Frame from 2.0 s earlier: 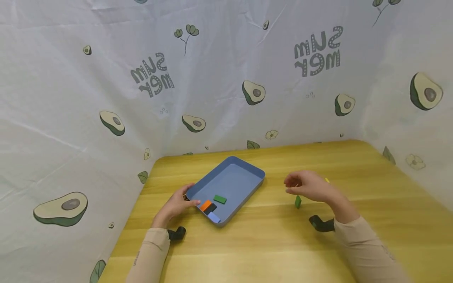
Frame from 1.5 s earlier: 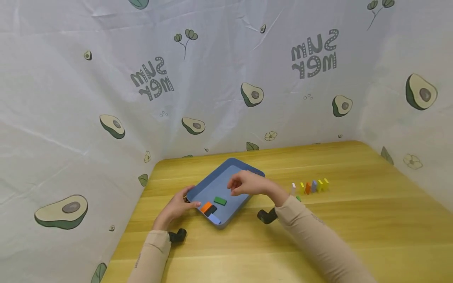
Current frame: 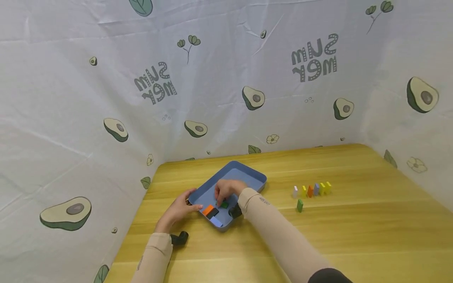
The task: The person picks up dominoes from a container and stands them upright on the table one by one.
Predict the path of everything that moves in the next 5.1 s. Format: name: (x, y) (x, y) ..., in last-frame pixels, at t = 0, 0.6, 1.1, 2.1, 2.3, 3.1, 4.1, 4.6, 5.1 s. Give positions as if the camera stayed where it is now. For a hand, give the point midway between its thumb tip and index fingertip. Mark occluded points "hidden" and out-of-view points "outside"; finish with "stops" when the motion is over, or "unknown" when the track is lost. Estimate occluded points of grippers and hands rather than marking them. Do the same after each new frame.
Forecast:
green domino: (224, 204) (223, 203) (219, 196) (251, 195) (267, 194) (303, 194) (308, 204) stops
right hand: (226, 205) (225, 204) (221, 197) (258, 195) (274, 194) (312, 195) (320, 205) stops

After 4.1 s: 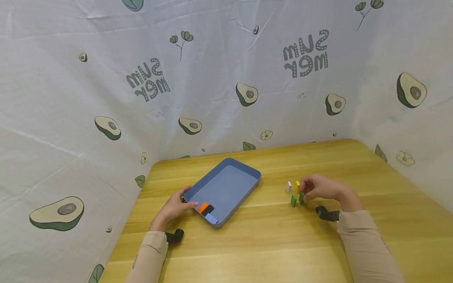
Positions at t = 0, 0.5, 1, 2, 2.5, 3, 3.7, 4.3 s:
right hand: (313, 199) (312, 201) (312, 200) (312, 197) (287, 187) (239, 190) (220, 206) (219, 214)

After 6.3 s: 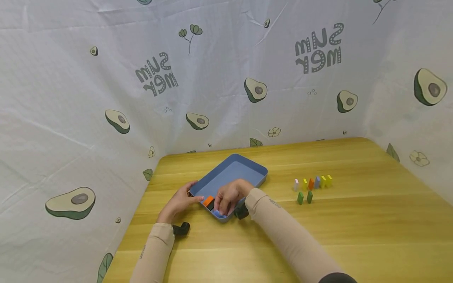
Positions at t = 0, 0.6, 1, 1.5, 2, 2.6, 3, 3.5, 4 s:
light blue domino: (219, 215) (222, 205) (242, 193) (297, 188) (319, 188) (319, 196) stops
right hand: (227, 215) (227, 205) (249, 195) (306, 190) (328, 191) (330, 198) stops

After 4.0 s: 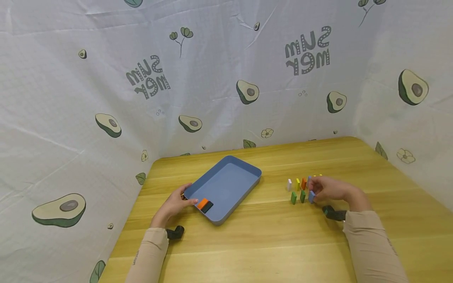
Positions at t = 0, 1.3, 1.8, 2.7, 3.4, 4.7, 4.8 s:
orange domino: (202, 204) (202, 204) (202, 204) (202, 204) (202, 203) (212, 189) (214, 188)
right hand: (322, 198) (232, 184) (214, 192) (211, 198) (212, 202) (222, 189) (224, 187)

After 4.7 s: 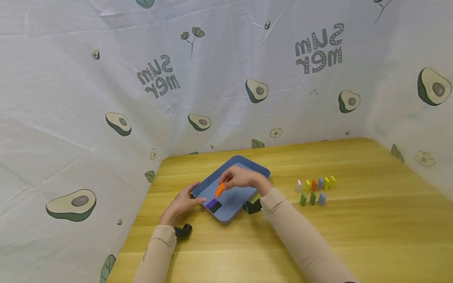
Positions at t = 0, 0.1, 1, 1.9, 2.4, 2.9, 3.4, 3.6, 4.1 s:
orange domino: (220, 189) (222, 187) (276, 180) (319, 175) (333, 183) (331, 191) (330, 195) stops
right hand: (230, 189) (232, 186) (288, 182) (327, 173) (344, 183) (342, 191) (340, 196) stops

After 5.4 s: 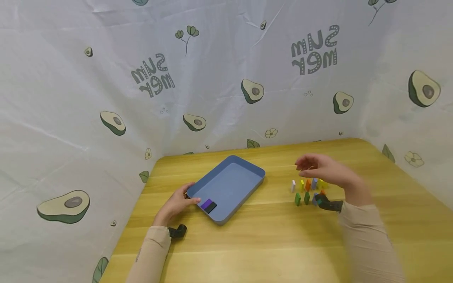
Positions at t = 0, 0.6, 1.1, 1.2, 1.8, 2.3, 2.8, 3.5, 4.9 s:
right hand: (307, 171) (244, 174) (223, 178) (222, 180) (217, 192) (217, 198) stops

